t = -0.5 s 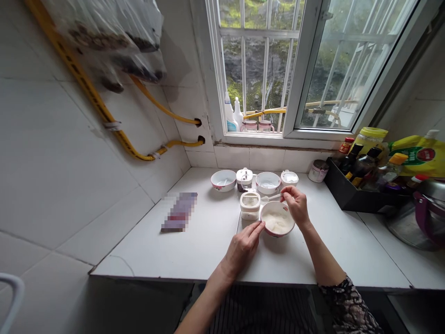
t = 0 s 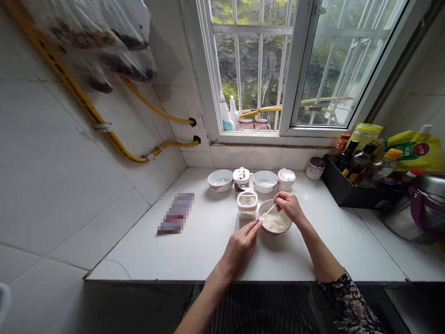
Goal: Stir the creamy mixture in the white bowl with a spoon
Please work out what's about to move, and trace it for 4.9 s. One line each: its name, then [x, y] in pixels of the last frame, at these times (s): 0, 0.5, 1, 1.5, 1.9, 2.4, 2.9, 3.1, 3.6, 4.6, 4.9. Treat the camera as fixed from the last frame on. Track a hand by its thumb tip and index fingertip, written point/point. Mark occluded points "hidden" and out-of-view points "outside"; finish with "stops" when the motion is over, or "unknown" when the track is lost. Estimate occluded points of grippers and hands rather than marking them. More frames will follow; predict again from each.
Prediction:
small white plastic spoon: [270, 210] [273, 207] [272, 206] [275, 205] [273, 207] [273, 205] [259, 193] [254, 201] [273, 203] [270, 200] [260, 194]
right hand: [277, 201]/[274, 205] [283, 199]/[280, 200] [282, 199]/[279, 201] [282, 199]/[279, 203] [281, 200]/[277, 203] [283, 198]/[280, 199] [269, 192]/[267, 192] [261, 201]/[257, 206] [283, 196]/[280, 197] [282, 195]/[280, 196] [269, 193]/[267, 194]

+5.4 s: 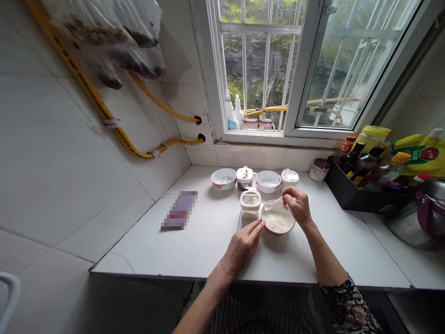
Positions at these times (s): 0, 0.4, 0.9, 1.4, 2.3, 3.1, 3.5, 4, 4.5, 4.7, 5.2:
small white plastic spoon: [275, 202] [274, 211] [276, 207] [261, 193] [275, 210] [276, 204] [263, 194] [273, 195] [273, 210] [277, 207] [273, 198]
right hand: [285, 195]/[281, 197] [280, 203]/[277, 207] [286, 198]/[284, 200] [271, 194]/[269, 195] [281, 202]/[278, 206] [287, 197]/[284, 198] [274, 192]/[271, 194] [285, 192]/[281, 193] [279, 202]/[277, 205] [286, 198]/[283, 200] [286, 194]/[283, 195]

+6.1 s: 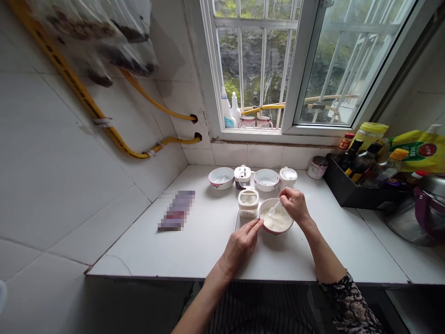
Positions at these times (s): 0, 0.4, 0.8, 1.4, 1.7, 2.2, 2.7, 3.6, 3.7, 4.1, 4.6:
small white plastic spoon: [276, 205] [273, 208] [275, 203] [259, 193] [263, 192] [272, 208] [274, 205] [256, 200] [256, 199] [276, 195] [273, 206]
right hand: [283, 196]/[280, 201] [282, 198]/[278, 201] [286, 196]/[283, 198] [268, 194]/[264, 196] [273, 191]/[269, 193] [279, 200]/[277, 203] [284, 198]/[280, 199] [265, 198]/[259, 202] [266, 198]/[259, 201] [287, 190]/[284, 191] [282, 199]/[278, 200]

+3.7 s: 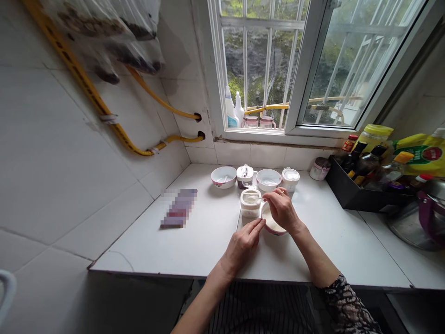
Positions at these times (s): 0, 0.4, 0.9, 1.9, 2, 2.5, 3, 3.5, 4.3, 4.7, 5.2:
small white plastic spoon: [259, 199] [278, 196] [274, 207] [262, 193] [259, 200] [278, 199] [274, 208] [276, 204] [260, 197] [280, 204] [274, 211]
right hand: [269, 198]/[262, 201] [289, 191]/[287, 192] [284, 200]/[280, 201] [271, 192]/[268, 194] [266, 198]/[261, 202] [289, 193]/[286, 194] [282, 200]/[278, 202] [287, 197]/[284, 198] [270, 196]/[265, 199] [289, 196]/[286, 197] [281, 201]/[279, 204]

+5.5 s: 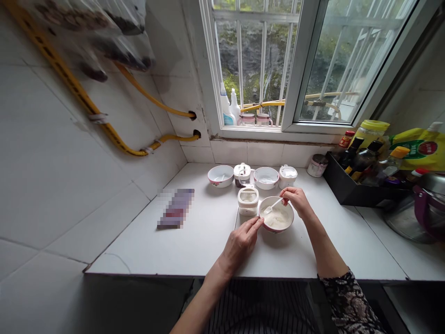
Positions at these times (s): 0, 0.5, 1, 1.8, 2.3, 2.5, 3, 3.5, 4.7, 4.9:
small white plastic spoon: [274, 205] [270, 192] [260, 191] [271, 207] [275, 202] [272, 196] [256, 198] [276, 200] [273, 195] [266, 189]
right hand: [283, 196]/[280, 197] [281, 188]/[279, 189] [270, 191]/[265, 193] [278, 200]/[275, 202] [285, 194]/[282, 195] [284, 191]/[282, 192] [264, 195]/[260, 198] [285, 192]/[282, 194] [284, 191]/[282, 192] [278, 187]/[276, 187]

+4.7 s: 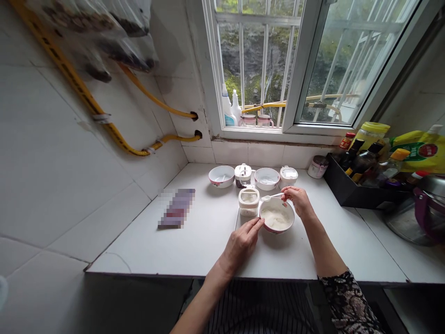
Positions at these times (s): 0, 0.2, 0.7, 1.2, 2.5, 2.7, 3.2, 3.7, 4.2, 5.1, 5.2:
small white plastic spoon: [273, 196] [267, 190] [264, 190] [273, 206] [276, 201] [274, 197] [257, 198] [278, 204] [274, 209] [268, 190] [263, 191]
right hand: [285, 192]/[282, 192] [279, 188]/[277, 188] [274, 189]/[271, 190] [280, 198]/[278, 201] [287, 195]/[284, 195] [286, 192]/[284, 193] [265, 197]/[260, 201] [285, 195]/[283, 197] [281, 199]/[278, 202] [279, 188]/[277, 188] [273, 189]/[270, 191]

